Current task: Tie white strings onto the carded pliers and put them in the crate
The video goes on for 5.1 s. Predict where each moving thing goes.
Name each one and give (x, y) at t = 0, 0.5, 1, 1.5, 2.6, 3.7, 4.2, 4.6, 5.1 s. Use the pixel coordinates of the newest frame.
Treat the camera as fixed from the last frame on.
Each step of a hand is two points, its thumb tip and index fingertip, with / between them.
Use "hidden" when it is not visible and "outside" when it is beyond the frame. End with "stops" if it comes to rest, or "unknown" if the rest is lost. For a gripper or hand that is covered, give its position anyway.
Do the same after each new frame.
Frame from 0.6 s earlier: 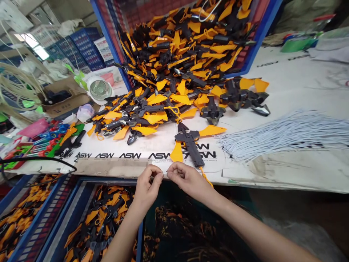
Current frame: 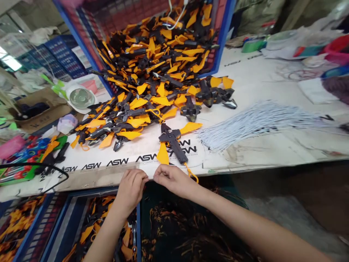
black and orange plastic pliers: (173, 142) (173, 142) (173, 142) (174, 144) (161, 142) (166, 147) (167, 148) (165, 146) (163, 146)
white string: (151, 179) (153, 179) (158, 177) (153, 178) (177, 149) (168, 164) (167, 165) (169, 164) (170, 167)
left hand: (146, 178)/(149, 179) (146, 173)/(148, 178) (154, 177)/(155, 178) (143, 173)/(143, 167) (175, 150)/(180, 148) (162, 149)/(165, 154) (162, 150)/(165, 154) (163, 149)/(166, 154) (162, 146)/(166, 151)
right hand: (154, 178)/(157, 181) (157, 177)/(160, 181) (160, 176)/(163, 181) (184, 157)/(181, 149) (179, 163)/(173, 165) (198, 149)/(197, 151) (200, 153)/(197, 152) (196, 143)/(190, 143) (182, 161)/(181, 161)

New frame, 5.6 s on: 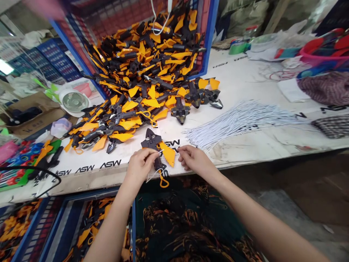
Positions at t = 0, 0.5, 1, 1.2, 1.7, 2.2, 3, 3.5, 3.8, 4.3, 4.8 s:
white string: (154, 173) (176, 152) (175, 152) (176, 152) (176, 152) (177, 160) (170, 165) (161, 166) (164, 170) (171, 164) (169, 172)
left hand: (158, 153)/(160, 155) (169, 159)/(167, 162) (171, 159)/(169, 162) (171, 157)/(170, 161) (171, 159)/(171, 163) (176, 159)/(175, 161) (169, 166)/(173, 161) (159, 167)/(162, 165) (162, 171)/(165, 170) (164, 171)/(170, 170) (169, 169)/(166, 176)
right hand: (180, 152)/(177, 152) (182, 152)/(178, 151) (181, 154)/(177, 153) (181, 154)/(177, 153) (182, 154)/(178, 154) (182, 160)/(178, 162) (175, 164)/(174, 165) (166, 169)/(166, 170) (166, 171)/(166, 171) (168, 169)/(170, 174) (174, 171)/(167, 173)

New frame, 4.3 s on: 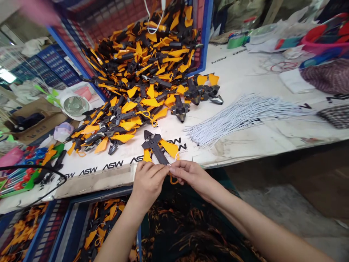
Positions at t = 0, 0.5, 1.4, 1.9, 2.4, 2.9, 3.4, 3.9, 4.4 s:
black and orange plastic pliers: (156, 148) (156, 148) (156, 148) (156, 148) (156, 148) (156, 148) (156, 148) (131, 182) hidden
white string: (172, 163) (170, 171) (166, 174) (166, 175) (167, 173) (161, 185) (172, 176) (138, 217) hidden
left hand: (165, 170)/(171, 168) (170, 168)/(168, 175) (162, 176)/(164, 181) (162, 179)/(166, 178) (164, 178)/(165, 176) (154, 188)/(158, 191) (159, 158)/(156, 154) (127, 195)/(120, 182) (103, 239)/(99, 240)
right hand: (169, 168)/(171, 173) (175, 170)/(168, 172) (169, 178)/(169, 182) (166, 175)/(168, 179) (168, 175)/(173, 180) (165, 183)/(171, 188) (203, 146)/(196, 144) (202, 139)/(199, 140) (206, 139)/(203, 138)

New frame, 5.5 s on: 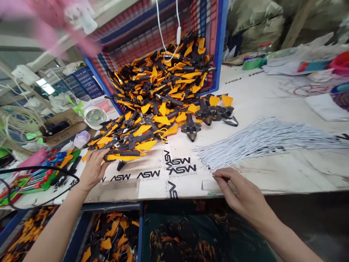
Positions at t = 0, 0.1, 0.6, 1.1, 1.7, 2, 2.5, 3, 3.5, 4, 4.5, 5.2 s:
black and orange plastic pliers: (123, 154) (123, 156) (182, 190) (159, 180) (171, 164) (171, 164) (171, 164) (171, 164) (171, 164) (171, 164) (171, 163) (168, 162)
white string: (212, 172) (211, 171) (208, 173) (203, 182) (179, 201) (178, 201) (181, 192) (179, 192) (177, 191) (174, 190) (156, 195) (149, 190)
black and orange plastic pliers: (134, 143) (140, 145) (146, 160) (132, 163) stops
left hand: (109, 160)/(111, 148) (105, 159)/(108, 146) (177, 169)/(183, 169) (166, 158)/(168, 164) (167, 194)/(169, 193) (181, 209)/(177, 203) (181, 195)/(178, 191) (180, 195)/(177, 191) (179, 197)/(177, 192) (174, 189)/(175, 194) (141, 190)/(143, 193) (148, 187)/(150, 186)
right hand: (217, 178)/(213, 175) (216, 178)/(213, 175) (212, 177)/(208, 175) (209, 184)/(204, 182) (192, 201)/(187, 204) (190, 202)/(185, 203) (187, 191)/(186, 193) (184, 190)/(183, 192) (181, 190)/(181, 192) (181, 189)/(177, 189) (177, 190)/(170, 184) (162, 177)/(163, 179)

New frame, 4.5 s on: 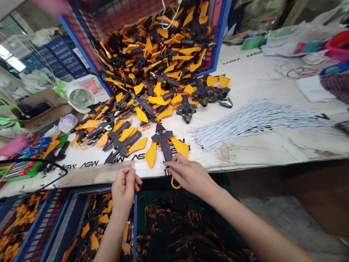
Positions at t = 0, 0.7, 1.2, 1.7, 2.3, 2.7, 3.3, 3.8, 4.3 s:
white string: (150, 175) (143, 171) (144, 170) (145, 169) (136, 174) (142, 172) (145, 173) (147, 173) (149, 174)
left hand: (136, 171)/(137, 174) (142, 169)/(144, 167) (147, 168)/(147, 165) (143, 167)/(146, 168) (131, 177)/(133, 182) (140, 172)/(143, 174) (142, 173)/(145, 175) (145, 174)/(147, 173) (146, 171)/(147, 176)
right hand: (170, 169)/(164, 164) (156, 158)/(157, 160) (156, 160)/(156, 161) (147, 168)/(146, 164) (143, 175)/(137, 170) (144, 171)/(142, 172) (143, 172)/(147, 173) (144, 172)/(149, 175) (150, 172)/(150, 176)

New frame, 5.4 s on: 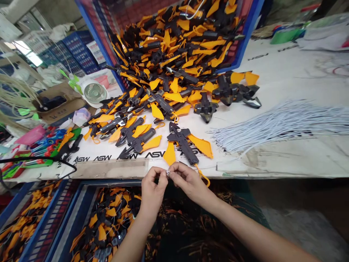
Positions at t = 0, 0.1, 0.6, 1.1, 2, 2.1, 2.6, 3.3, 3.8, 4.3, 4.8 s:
black and orange plastic pliers: (183, 144) (183, 144) (183, 144) (183, 144) (183, 144) (182, 141) (172, 139) stops
white string: (167, 173) (167, 172) (167, 173) (167, 172) (192, 166) (199, 169) (208, 162) (188, 166) (183, 170) (184, 179) (227, 154)
left hand: (165, 171)/(166, 176) (164, 170)/(165, 176) (161, 173)/(164, 174) (165, 173)/(167, 167) (175, 177)/(173, 160) (198, 179)/(196, 159) (183, 166)/(187, 157) (189, 151)/(190, 155) (196, 152)/(195, 156) (191, 152)/(193, 155) (190, 153)/(193, 156)
right hand: (169, 172)/(171, 176) (167, 171)/(169, 175) (167, 174)/(169, 177) (171, 171)/(172, 176) (212, 164)/(203, 161) (208, 165)/(202, 166) (242, 159)/(233, 156) (201, 184)/(190, 175) (210, 161)/(202, 155) (207, 156)/(203, 155) (267, 136)/(266, 140)

